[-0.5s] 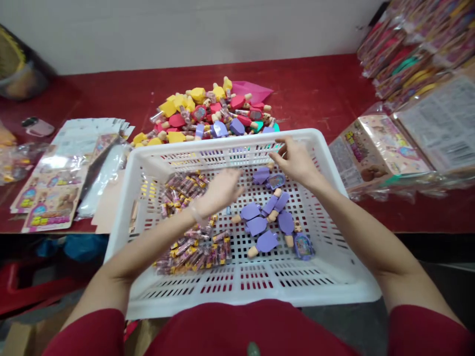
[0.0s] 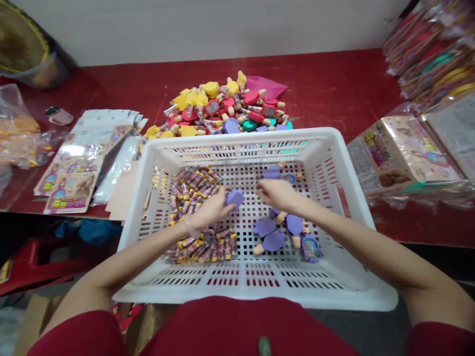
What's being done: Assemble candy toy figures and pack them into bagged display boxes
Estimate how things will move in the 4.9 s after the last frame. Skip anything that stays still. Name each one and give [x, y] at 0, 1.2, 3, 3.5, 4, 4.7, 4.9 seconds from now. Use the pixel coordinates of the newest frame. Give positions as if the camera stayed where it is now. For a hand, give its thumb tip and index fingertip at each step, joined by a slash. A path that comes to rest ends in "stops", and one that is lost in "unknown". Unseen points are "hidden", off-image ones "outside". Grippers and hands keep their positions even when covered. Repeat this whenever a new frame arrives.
purple popsicle-shaped toy: [235, 199] [233, 240] hidden hidden hidden hidden hidden
purple popsicle-shaped toy: hidden hidden hidden [283, 206] [283, 206] [265, 192] [249, 192]
purple toy with picture face: [310, 247] hidden [288, 233] [277, 230] hidden hidden hidden
bunch of purple popsicle toys: [275, 231] [275, 231] [276, 208] [250, 188] [216, 174] stops
left hand: [235, 205]/[232, 191] [238, 245]/[238, 241] [273, 252]/[276, 220] [251, 213]/[252, 186] [276, 200]/[272, 188] [264, 207]/[270, 194] unknown
right hand: [258, 191]/[259, 190] [254, 235]/[256, 237] [278, 223]/[280, 224] [276, 219]/[282, 212] unknown

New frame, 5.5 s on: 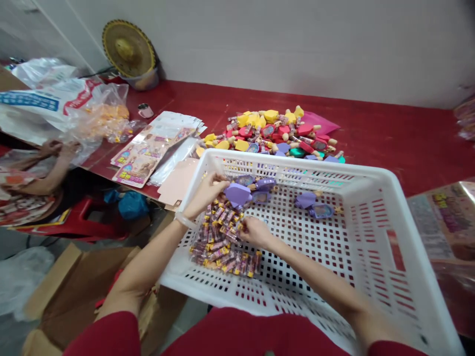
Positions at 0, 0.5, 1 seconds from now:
purple popsicle-shaped toy: [238, 194] [255, 209] [258, 227]
candy tube with yellow cap: [240, 226] [268, 209] [267, 229]
left hand: [231, 184]/[227, 183] [254, 214]/[249, 208] [265, 232]/[257, 232]
right hand: [242, 230]/[243, 226] [266, 214]/[268, 215] [269, 229]/[268, 228]

